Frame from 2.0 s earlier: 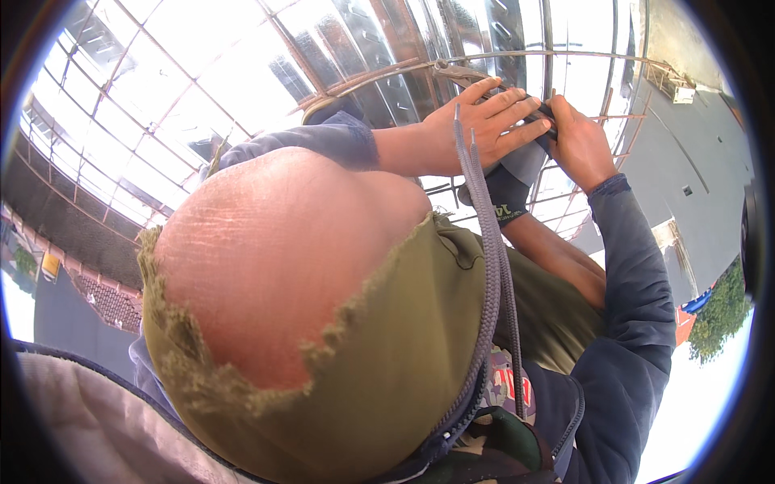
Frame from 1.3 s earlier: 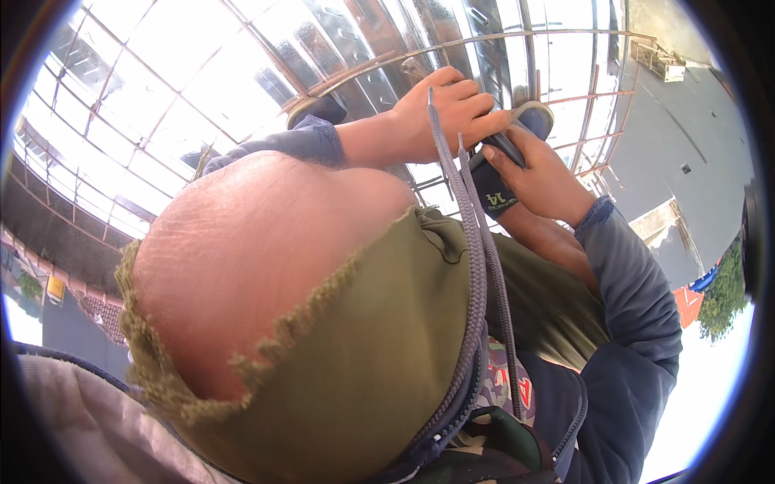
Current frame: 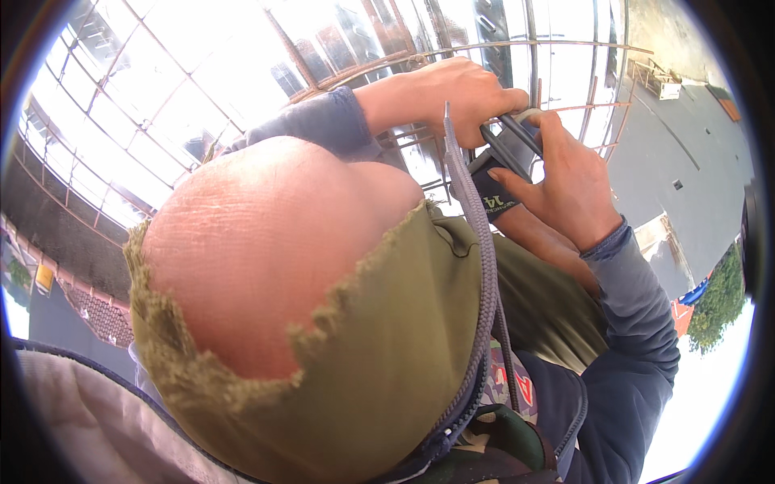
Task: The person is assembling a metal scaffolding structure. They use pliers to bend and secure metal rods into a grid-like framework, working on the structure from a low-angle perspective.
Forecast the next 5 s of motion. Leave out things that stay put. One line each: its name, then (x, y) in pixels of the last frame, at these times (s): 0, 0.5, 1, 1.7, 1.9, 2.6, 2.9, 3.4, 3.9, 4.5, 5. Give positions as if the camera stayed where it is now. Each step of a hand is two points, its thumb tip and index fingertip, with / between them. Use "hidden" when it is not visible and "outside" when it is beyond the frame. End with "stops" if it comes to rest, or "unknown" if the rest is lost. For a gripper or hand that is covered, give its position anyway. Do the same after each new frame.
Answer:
pliers with black and orange handles: (499, 125) (485, 113) (496, 114) (498, 107) (546, 104) (546, 71) (547, 132) (539, 208) stops
bunch of thin tie wire: hidden hidden hidden hidden hidden hidden hidden hidden (473, 284) (464, 225) (537, 269)
left hand: (479, 134)/(502, 112) (491, 121)/(501, 112) (417, 102)/(414, 80) (401, 60)/(387, 50) (427, 62)/(404, 44) (373, 40)/(358, 28) outside outside outside outside (633, 57)/(637, 56)
right hand: (506, 164)/(531, 132) (497, 154)/(513, 132) (502, 170)/(510, 176) (532, 139)/(547, 128) (578, 147)/(593, 138) (549, 120)/(561, 115) (535, 184)/(536, 183) (474, 244)/(471, 254) (475, 268)/(467, 266) (464, 218)/(447, 218) (548, 274)/(551, 263)

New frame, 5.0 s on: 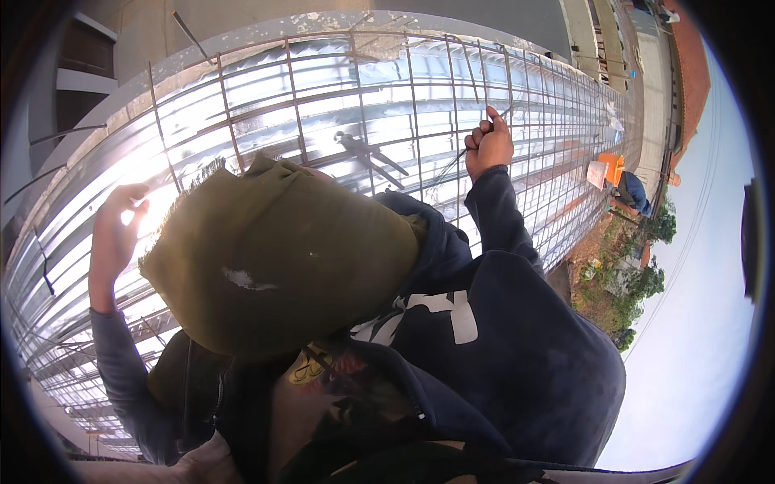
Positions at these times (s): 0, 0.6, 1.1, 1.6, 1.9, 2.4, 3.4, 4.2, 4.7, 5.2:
bunch of thin tie wire: (482, 136) hidden hidden hidden hidden (63, 410) (182, 393) (35, 273) (71, 376) (128, 436)

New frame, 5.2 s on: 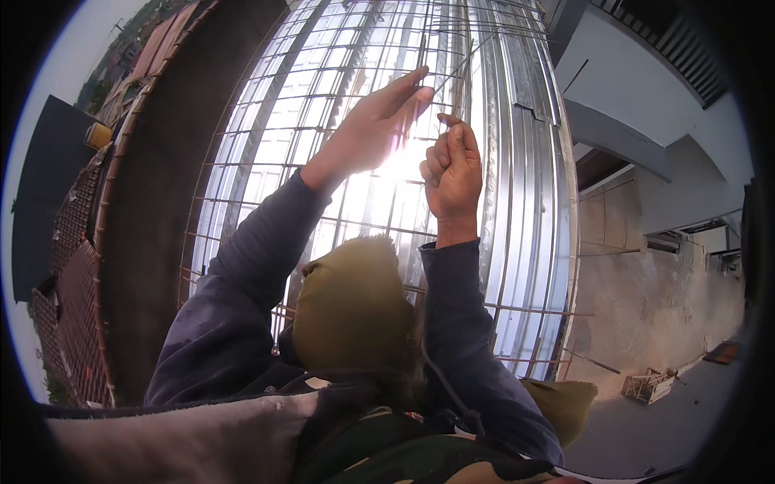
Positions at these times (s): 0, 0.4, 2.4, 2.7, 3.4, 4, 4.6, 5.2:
bunch of thin tie wire: (453, 109) (559, 116) hidden hidden (642, 223) (584, 212) (629, 213) (629, 260)
left hand: (406, 92)/(411, 77) (565, 108)/(553, 117) unknown
right hand: (459, 129)/(439, 119) (591, 134)/(574, 108) (606, 240)/(604, 232) (609, 249)/(608, 241) (627, 251)/(623, 248) (611, 229)/(609, 226) (661, 223)/(662, 211) (637, 273)/(639, 261)

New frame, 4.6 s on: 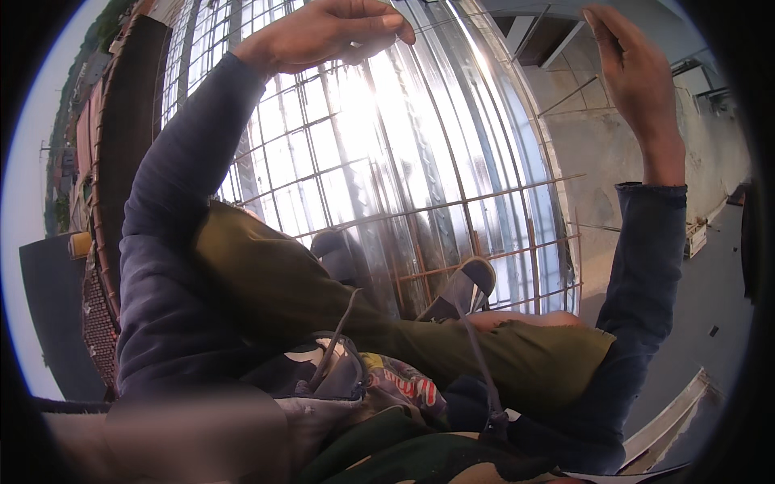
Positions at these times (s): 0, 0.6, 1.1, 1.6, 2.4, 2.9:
bunch of thin tie wire: (533, 22) (575, 87) (546, 146) (587, 89) (587, 29) (598, 28)
left hand: (379, 24)/(391, 43) (335, 8)/(318, 3) (222, 39)/(204, 46) (192, 85)/(173, 105) (204, 116)/(182, 132) (293, 164)/(272, 159)
right hand: (590, 23)/(585, 10) (595, 99)/(592, 85) (598, 129)/(587, 118) (605, 106)/(584, 104) (602, 47)/(579, 47) (619, 9)/(596, 5)

